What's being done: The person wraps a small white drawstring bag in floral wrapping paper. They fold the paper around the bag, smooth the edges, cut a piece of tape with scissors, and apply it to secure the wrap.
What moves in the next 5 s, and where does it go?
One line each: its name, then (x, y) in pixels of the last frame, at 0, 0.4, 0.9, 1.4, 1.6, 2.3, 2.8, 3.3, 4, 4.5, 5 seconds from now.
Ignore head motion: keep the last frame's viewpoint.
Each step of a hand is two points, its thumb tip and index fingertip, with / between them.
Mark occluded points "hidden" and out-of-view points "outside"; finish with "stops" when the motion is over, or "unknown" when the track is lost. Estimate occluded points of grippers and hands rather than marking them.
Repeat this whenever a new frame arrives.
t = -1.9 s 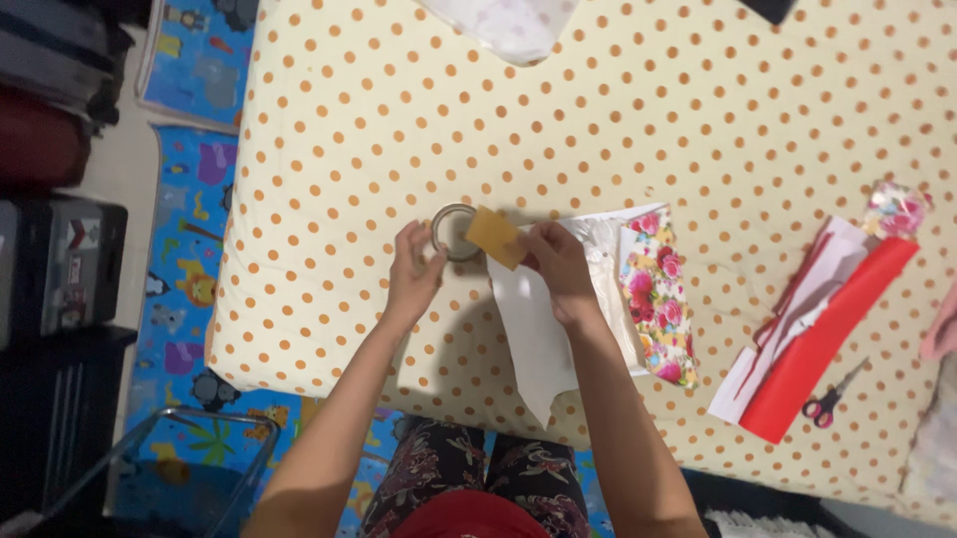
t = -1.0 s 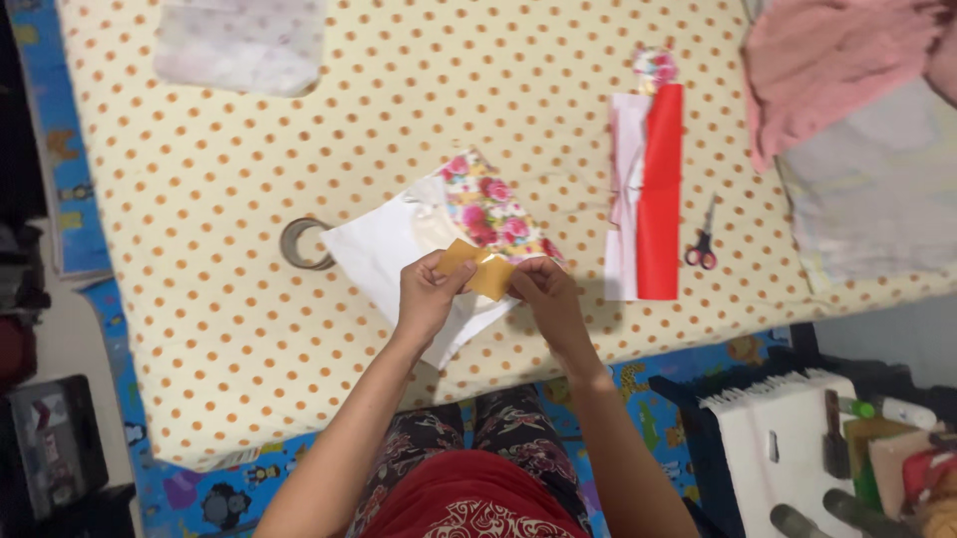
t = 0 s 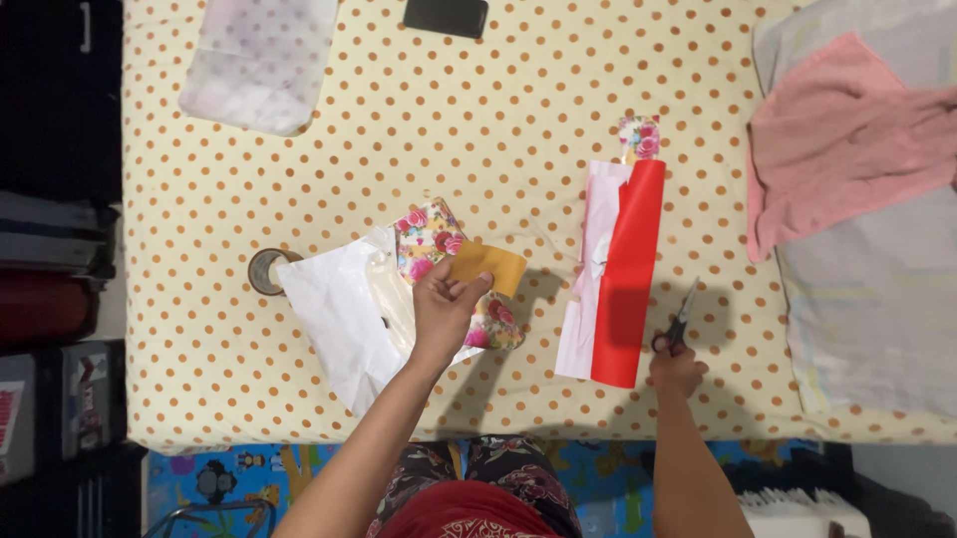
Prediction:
scissors with black and red handles: (677, 324) (684, 326) (478, 331) (233, 425) (151, 436) (13, 430) (22, 440) (7, 434) (14, 419) (24, 418) (33, 413)
wide piece of brown tape: (487, 267) (472, 256) (294, 287) outside outside outside outside outside outside outside outside
left hand: (487, 277)/(484, 258) (481, 270)/(467, 241) (306, 309)/(283, 278) (0, 428)/outside outside outside outside outside outside outside outside
right hand: (660, 341)/(675, 349) (669, 333)/(677, 344) (470, 351)/(465, 348) (211, 492)/(233, 456) (132, 506)/(165, 464) (11, 504)/(68, 456) (21, 513)/(68, 459) outside/(66, 456) (7, 489)/(69, 444) (20, 487)/(82, 446) (39, 478)/(90, 452)

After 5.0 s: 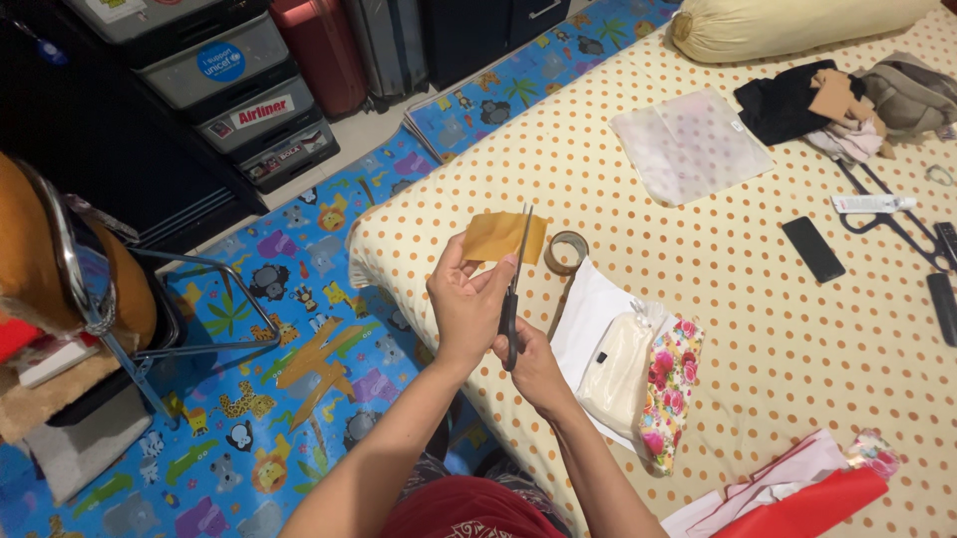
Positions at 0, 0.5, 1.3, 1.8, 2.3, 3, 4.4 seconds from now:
scissors with black and red handles: (513, 296) (512, 295) (515, 295) (527, 292) (529, 327) (542, 374) (466, 344)
wide piece of brown tape: (501, 238) (502, 238) (503, 240) (494, 241) (494, 216) (546, 244) (510, 236)
narrow strip of brown tape: hidden hidden hidden (552, 233) (539, 270) (571, 324) (504, 285)
left hand: (510, 259)/(495, 228) (512, 259)/(497, 231) (514, 262)/(502, 235) (512, 262)/(498, 234) (539, 266)/(504, 217) (566, 305)/(542, 236) (508, 271)/(514, 240)
right hand: (490, 337)/(486, 337) (491, 333)/(487, 340) (491, 333)/(487, 343) (503, 329)/(503, 338) (508, 362)/(527, 373) (511, 409)/(552, 404) (459, 353)/(460, 364)

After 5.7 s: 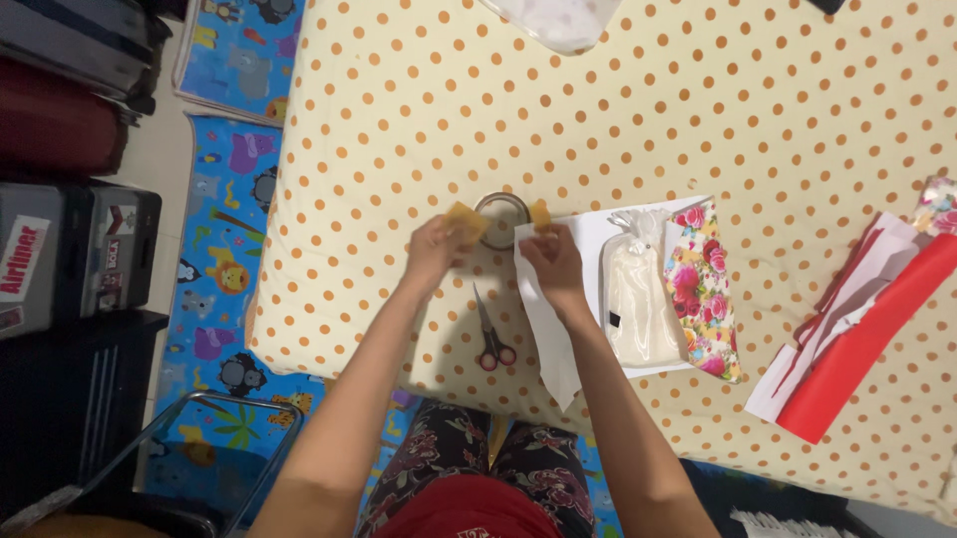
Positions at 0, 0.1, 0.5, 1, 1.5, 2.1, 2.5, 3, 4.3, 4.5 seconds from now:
wide piece of brown tape: (467, 224) (477, 228) (482, 219) (508, 208) (491, 213) (489, 211) (491, 206) (505, 212) stops
narrow strip of brown tape: (540, 214) (533, 197) (517, 173) (551, 177) (525, 169) (521, 158) (531, 158) (626, 243) (704, 335) hidden
floral wrapping paper with white back: (625, 293) (625, 293) (625, 293) (625, 293) (625, 293) (625, 293) (625, 293) (625, 293) (675, 295) (673, 296)
small white drawstring bag: (639, 297) (639, 297) (639, 297) (639, 297) (639, 297) (639, 297) (639, 297) (639, 297) (669, 299) (667, 297)
left hand: (466, 229)/(470, 224) (474, 233)/(479, 229) (476, 218)/(484, 220) (472, 220)/(460, 208) (470, 240)/(464, 229) (477, 244)/(475, 232) (483, 245)/(479, 229) (512, 271)/(487, 248) (660, 338)/(642, 300) (666, 332)/(646, 297)
right hand: (525, 246)/(538, 233) (514, 230)/(534, 211) (496, 209)/(519, 187) (525, 207)/(546, 193) (493, 205)/(524, 188) (485, 196)/(531, 166) (483, 196)/(527, 175) (589, 261)/(627, 256) (703, 357)/(715, 345) (692, 354)/(701, 339)

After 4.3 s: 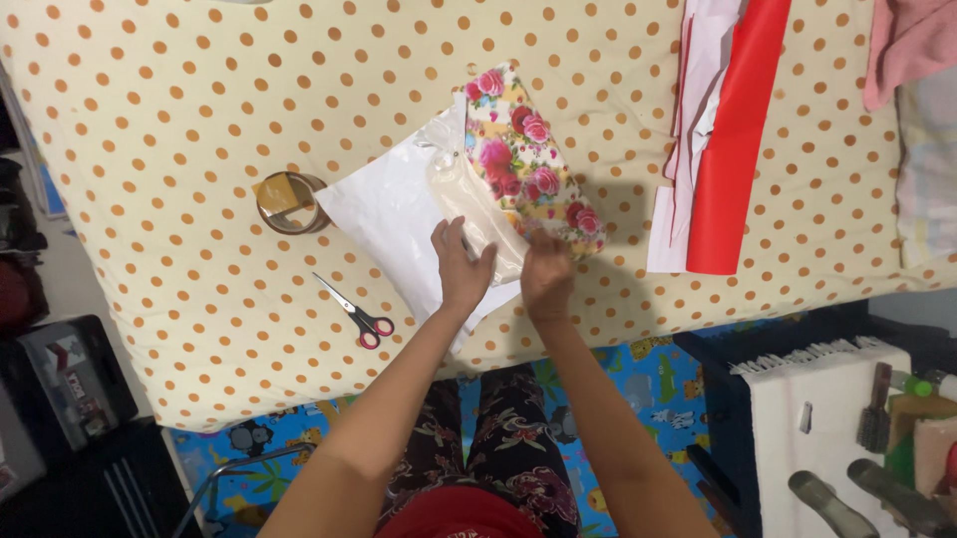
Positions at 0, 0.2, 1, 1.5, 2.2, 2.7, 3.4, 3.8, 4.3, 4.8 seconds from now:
narrow strip of brown tape: (522, 226) hidden hidden hidden (515, 215) (523, 216) (509, 218) (504, 221) (512, 219) (537, 144)
small white drawstring bag: (473, 206) (470, 206) (470, 215) (468, 218) (469, 204) (472, 205) (476, 211) (471, 209) (476, 216) (475, 229)
left hand: (492, 248)/(460, 220) (497, 240)/(460, 215) (489, 243)/(490, 192) (490, 246)/(487, 196) (471, 247)/(438, 203) (490, 248)/(456, 199) (480, 229)/(492, 193) (486, 223)/(487, 200) (486, 226)/(500, 189) (493, 232)/(504, 187)
right hand: (534, 248)/(535, 231) (525, 250)/(524, 230) (523, 263)/(520, 245) (518, 273)/(526, 251) (473, 251)/(516, 222) (476, 252)/(519, 220) (473, 262)/(515, 225) (474, 260)/(511, 225) (484, 247)/(520, 211) (523, 164)/(543, 135)

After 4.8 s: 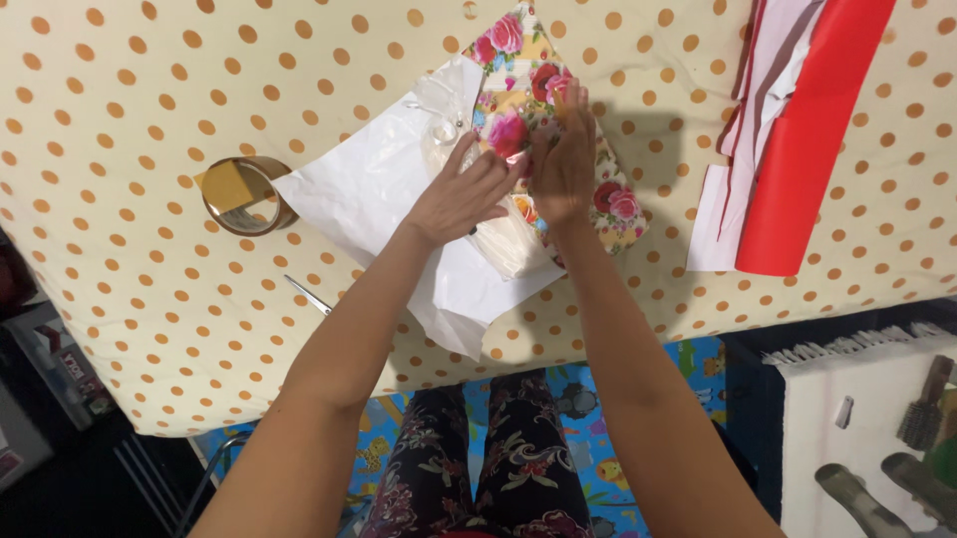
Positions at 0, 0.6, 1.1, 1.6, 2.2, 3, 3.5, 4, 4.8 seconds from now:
narrow strip of brown tape: (561, 102) (552, 117) hidden hidden hidden hidden (526, 202) (522, 203) (517, 206)
left hand: (502, 213)/(517, 158) (510, 217)/(515, 142) (508, 202)/(510, 155) (498, 197)/(483, 184) (505, 184)/(515, 119) (496, 183)/(522, 125) (500, 176)/(520, 127) (493, 177)/(499, 153) (494, 179)/(501, 173)
right hand: (542, 128)/(569, 89) (525, 145)/(560, 106) (542, 163)/(606, 137) (541, 165)/(606, 138) (536, 168)/(606, 141) (527, 212)/(561, 182) (524, 229)/(533, 193) (518, 232)/(530, 209) (526, 214)/(526, 215)

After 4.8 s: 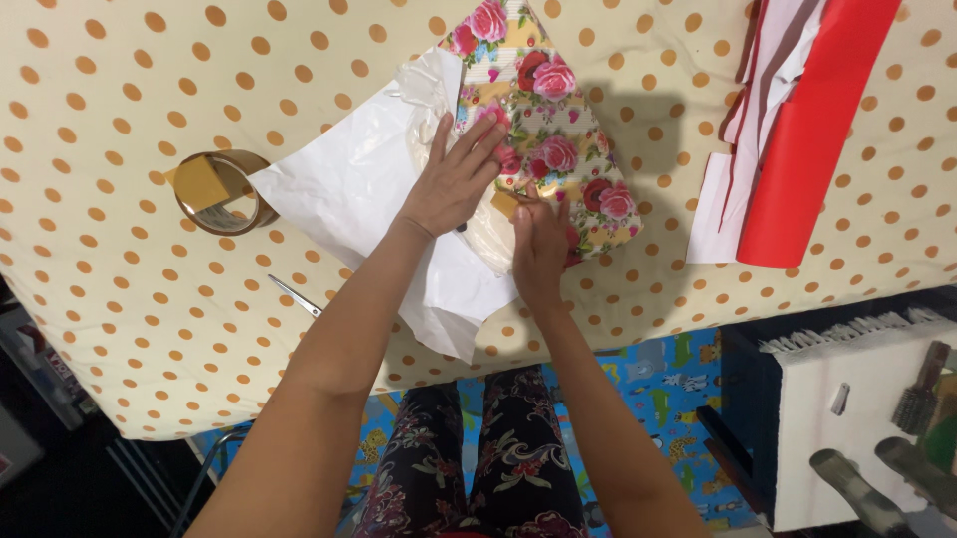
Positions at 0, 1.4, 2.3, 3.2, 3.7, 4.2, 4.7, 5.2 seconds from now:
narrow strip of brown tape: (507, 203) (498, 188) (501, 190) (503, 188) (503, 186) (504, 184) (504, 187) (497, 191)
left hand: (484, 175)/(490, 168) (481, 172)/(496, 156) (482, 182)/(506, 152) (491, 178)/(503, 156) (490, 171)/(496, 158) (492, 171)/(500, 154) (492, 172)/(496, 156) (489, 169)/(493, 156)
right hand: (516, 212)/(517, 212) (507, 197)/(501, 207) (505, 194)/(501, 208) (505, 190)/(502, 206) (501, 186)/(505, 202) (500, 186)/(513, 203) (498, 185)/(514, 203) (507, 194)/(517, 221)

